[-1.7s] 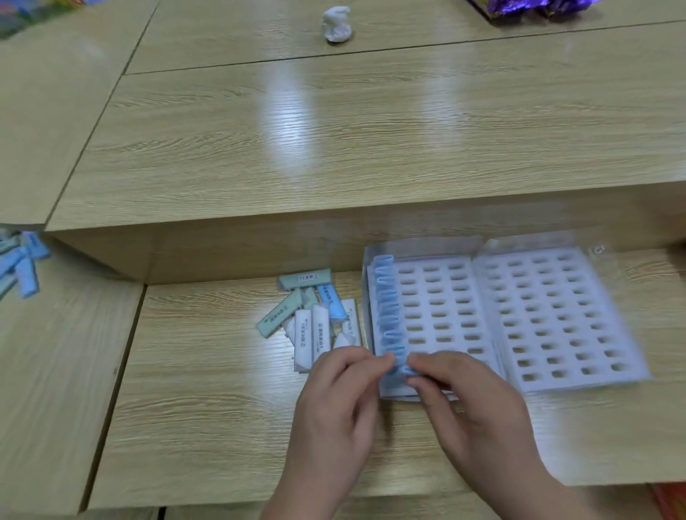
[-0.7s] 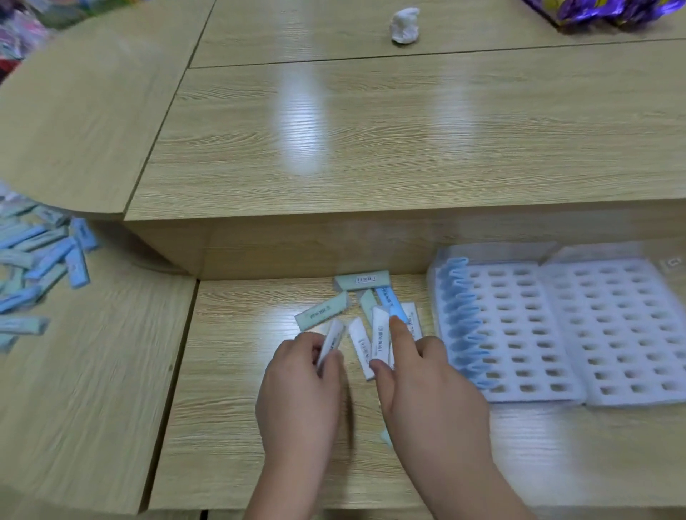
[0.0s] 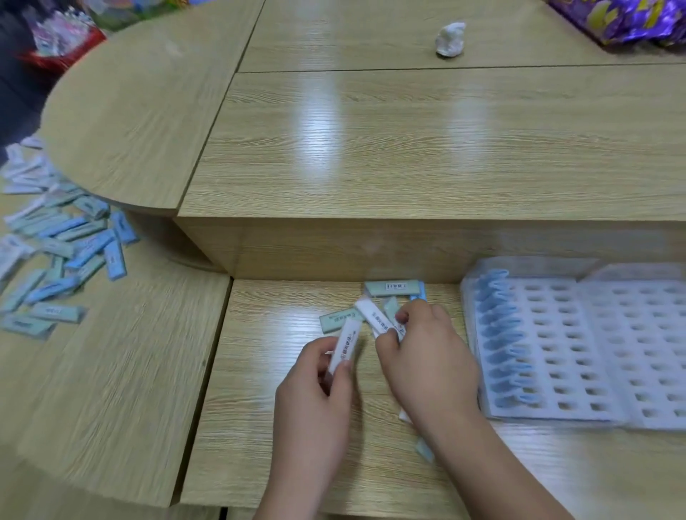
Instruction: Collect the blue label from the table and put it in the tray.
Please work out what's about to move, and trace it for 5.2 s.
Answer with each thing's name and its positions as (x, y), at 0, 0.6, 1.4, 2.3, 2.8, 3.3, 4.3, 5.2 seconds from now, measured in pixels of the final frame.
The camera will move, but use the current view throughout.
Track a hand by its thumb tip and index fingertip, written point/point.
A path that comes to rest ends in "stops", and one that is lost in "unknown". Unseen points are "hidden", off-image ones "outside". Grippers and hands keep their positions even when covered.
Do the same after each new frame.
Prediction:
white label: (344, 344) (371, 335) outside (637, 293) (611, 291) hidden hidden (637, 286)
white label: (375, 317) (460, 293) outside (626, 285) (630, 275) stops
white label: (390, 344) (390, 344) (390, 344) (390, 344) (390, 344) (383, 338) (368, 326) (607, 286)
white label: (405, 415) (405, 415) (405, 415) (405, 415) (405, 415) (406, 399) (409, 365) outside
left hand: (343, 360)/(351, 346) (362, 340)/(363, 337) outside (638, 283)/(639, 265) (609, 295)/(621, 275) (519, 283)/(538, 273) (371, 326)/(369, 318) (624, 285)/(643, 283)
right hand: (395, 322)/(402, 310) (441, 307)/(440, 318) outside (623, 299)/(622, 300) (609, 309)/(607, 307) (634, 310)/(663, 295) (418, 395)/(425, 377) outside

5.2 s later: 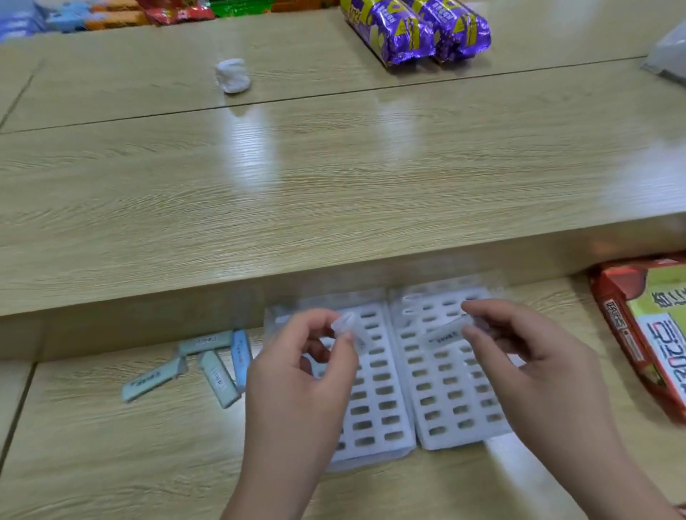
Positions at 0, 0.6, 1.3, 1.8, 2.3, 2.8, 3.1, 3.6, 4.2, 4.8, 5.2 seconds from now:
white label: (352, 330) (424, 321) (425, 319) (418, 338) hidden hidden hidden hidden hidden hidden hidden
white label: (447, 331) (403, 311) (411, 320) (411, 320) hidden hidden hidden hidden hidden hidden hidden
green label: (153, 378) (153, 378) (153, 378) (153, 378) (160, 375) (156, 378) (134, 374) (246, 353) (332, 320) (361, 309) (369, 312)
green label: (220, 378) (220, 378) (220, 378) (220, 378) (210, 371) (213, 368) (217, 361) (370, 375) (372, 301) stops
left hand: (351, 333)/(358, 333) (426, 334)/(437, 320) (375, 350)/(394, 334) (265, 392)/(274, 375) (147, 398)/(136, 370) (155, 386)/(145, 383) (137, 388)/(139, 367) (268, 353)/(263, 353) (338, 327)/(339, 312) (354, 305)/(364, 291) (354, 308)/(365, 293)
right hand: (462, 339)/(462, 315) (446, 327)/(412, 306) (433, 329)/(432, 322) (419, 349)/(425, 329) (181, 406)/(190, 380) (189, 365)/(198, 341) (173, 375)/(177, 379) (368, 372)/(359, 360) (369, 304)/(366, 292) (385, 299)/(380, 296) (400, 305)/(376, 292)

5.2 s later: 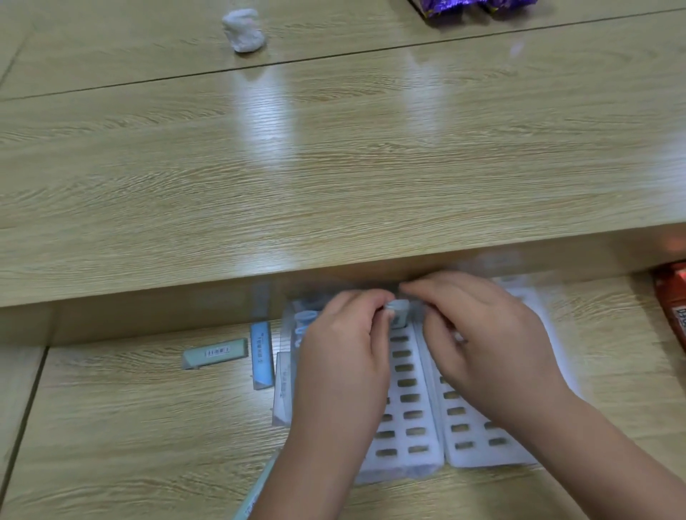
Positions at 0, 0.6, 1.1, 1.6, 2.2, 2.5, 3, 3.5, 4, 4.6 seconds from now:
green label: (214, 353) (214, 353) (206, 353) (101, 398) (167, 380) (298, 380) (295, 374) (348, 346) (407, 340) (395, 328)
blue label: (262, 355) (262, 355) (251, 330) (203, 360) (357, 343) (371, 317) (341, 317) stops
left hand: (381, 307)/(394, 291) (242, 347)/(244, 334) (196, 371)/(192, 353) (101, 404)/(82, 398) (160, 391)/(144, 367) (288, 387)/(284, 362) (285, 380)/(279, 353) (346, 360)/(339, 323) (324, 373)/(321, 346) (318, 374)/(312, 351)
right hand: (434, 307)/(407, 291) (436, 316)/(411, 305) (229, 374)/(229, 361) (232, 394)/(216, 369) (371, 357)/(352, 338) (390, 327)/(383, 307) (372, 321)/(353, 302) (355, 365)/(331, 320) (423, 341)/(411, 320) (441, 352)/(411, 315)

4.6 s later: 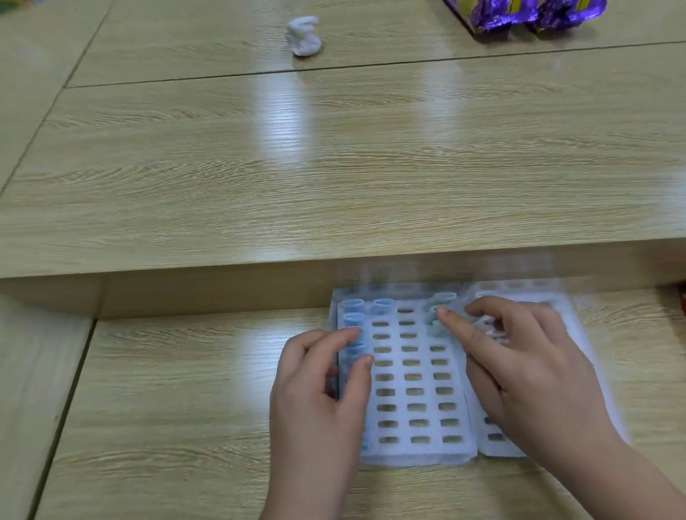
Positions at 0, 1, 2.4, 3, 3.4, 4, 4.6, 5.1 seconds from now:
white label: hidden (302, 386) (359, 379) (425, 354) (542, 360) (523, 348) (511, 353) (501, 355)
green label: hidden (299, 456) (481, 345) (451, 337) (449, 339) stops
left hand: (367, 356)/(364, 333) (293, 393)/(295, 371) (367, 385)/(375, 376) (415, 361)/(435, 351) (533, 368)/(539, 324) (487, 420)/(488, 403) (479, 440)/(492, 413) (482, 436)/(494, 412)
right hand: (481, 345)/(454, 308) (314, 497)/(303, 450) (500, 362)/(511, 353) (481, 353)/(462, 337) (554, 357)/(562, 344) (551, 354)/(533, 343) (526, 353)/(526, 342) (528, 361)/(502, 344)

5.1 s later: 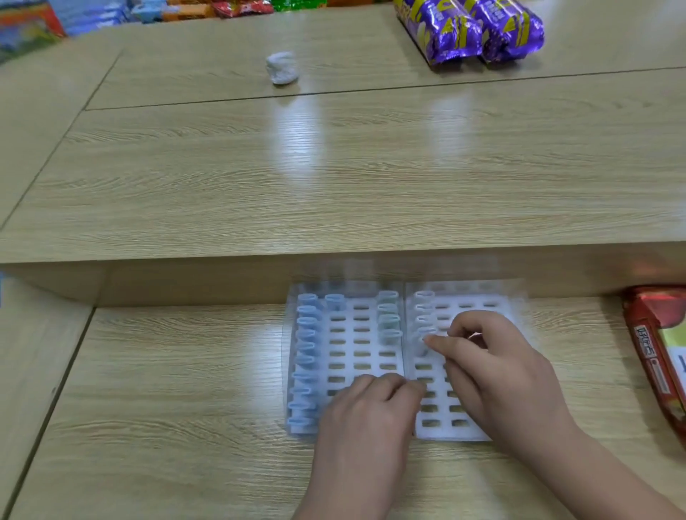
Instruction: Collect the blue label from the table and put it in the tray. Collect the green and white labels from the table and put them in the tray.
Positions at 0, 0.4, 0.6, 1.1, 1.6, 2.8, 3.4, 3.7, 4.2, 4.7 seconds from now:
left hand: (411, 419)/(425, 400) outside outside unknown
right hand: (453, 353)/(433, 337) outside outside unknown

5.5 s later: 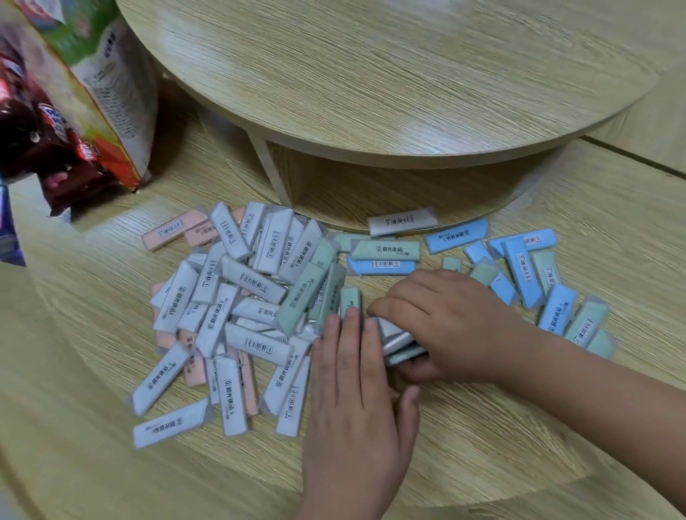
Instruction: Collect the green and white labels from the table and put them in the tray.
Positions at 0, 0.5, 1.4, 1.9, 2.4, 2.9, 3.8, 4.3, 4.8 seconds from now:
bunch of mostly white labels: (397, 341) (418, 300) (367, 294) (394, 315) (364, 317) (368, 315) (330, 263) (347, 273) (340, 266)
bunch of blue and green labels: (517, 274) (517, 274) (517, 274) (479, 276) (446, 283) (432, 285) (376, 265) (369, 270) (367, 257)
left hand: (408, 374)/(362, 318) (428, 370)/(342, 289) (395, 286)/(397, 302) (442, 327)/(421, 313) (407, 322)/(394, 311) (407, 318)/(394, 312) (338, 260)/(379, 256) (395, 290)/(408, 258) (397, 286)/(422, 276)
right hand: (391, 350)/(380, 309) (418, 320)/(404, 294) (409, 379)/(402, 266) (431, 306)/(480, 226) (408, 305)/(446, 244) (417, 307)/(436, 239) (343, 275)/(356, 202) (356, 301)/(352, 219) (356, 285)/(385, 190)

